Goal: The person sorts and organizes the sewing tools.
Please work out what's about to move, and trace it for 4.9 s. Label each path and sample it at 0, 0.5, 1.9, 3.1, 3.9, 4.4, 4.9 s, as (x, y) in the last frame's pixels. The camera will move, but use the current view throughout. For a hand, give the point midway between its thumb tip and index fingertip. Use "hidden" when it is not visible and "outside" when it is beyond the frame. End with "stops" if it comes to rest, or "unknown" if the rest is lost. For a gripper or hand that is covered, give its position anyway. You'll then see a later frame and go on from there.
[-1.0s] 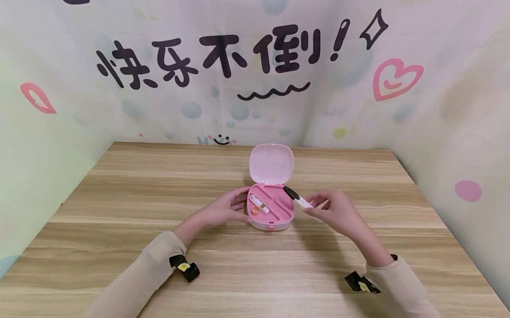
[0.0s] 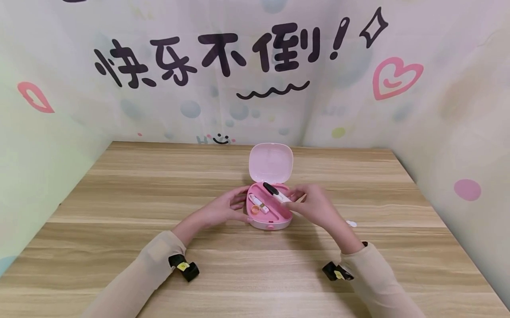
white thread snips with black cap: (279, 195) (271, 195) (269, 200) stops
right hand: (284, 202) (275, 201) (271, 203) (291, 208) (315, 213) (332, 218) (342, 221)

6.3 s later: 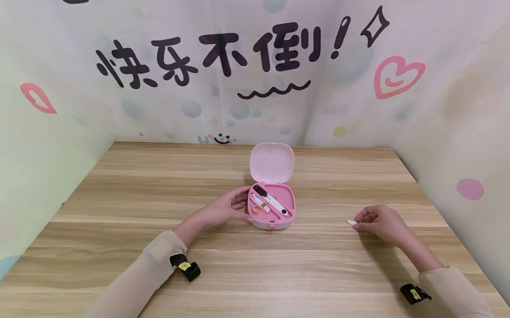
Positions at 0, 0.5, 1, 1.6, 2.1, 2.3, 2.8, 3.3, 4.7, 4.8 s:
small white needle threader: (352, 223) (350, 222) (351, 222) (351, 215) (345, 207) (341, 204) (333, 200) (322, 197) (290, 192) (290, 192)
right hand: (353, 225) (352, 225) (352, 226) (351, 220) (345, 211) (342, 208) (334, 204) (323, 200) (293, 196) (292, 196)

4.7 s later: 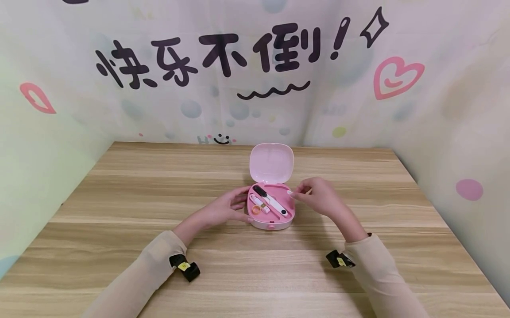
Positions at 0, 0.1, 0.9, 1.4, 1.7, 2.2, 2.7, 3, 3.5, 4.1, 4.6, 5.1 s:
right hand: (293, 196) (291, 197) (285, 199) (285, 198) (287, 194) (297, 178) (298, 166) (295, 161) (293, 158) stops

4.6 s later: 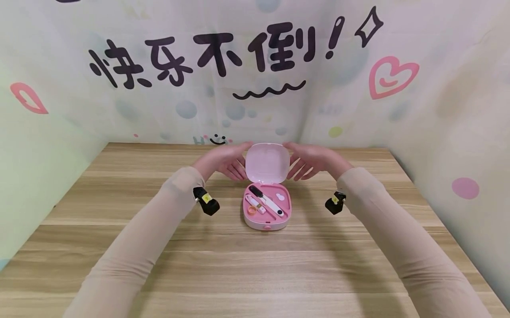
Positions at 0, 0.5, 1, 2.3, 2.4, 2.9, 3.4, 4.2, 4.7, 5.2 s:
pink sewing box's hinged lid: (267, 163) (268, 165) (268, 167) (268, 177) (268, 178) (268, 187) (267, 200) (266, 200) (265, 200) hidden
left hand: (249, 157) (249, 157) (250, 161) (252, 172) (251, 173) (250, 182) (251, 194) (253, 196) (255, 197) unknown
right hand: (285, 156) (286, 157) (286, 162) (286, 178) (286, 179) (285, 187) (285, 199) (279, 198) (277, 198) unknown

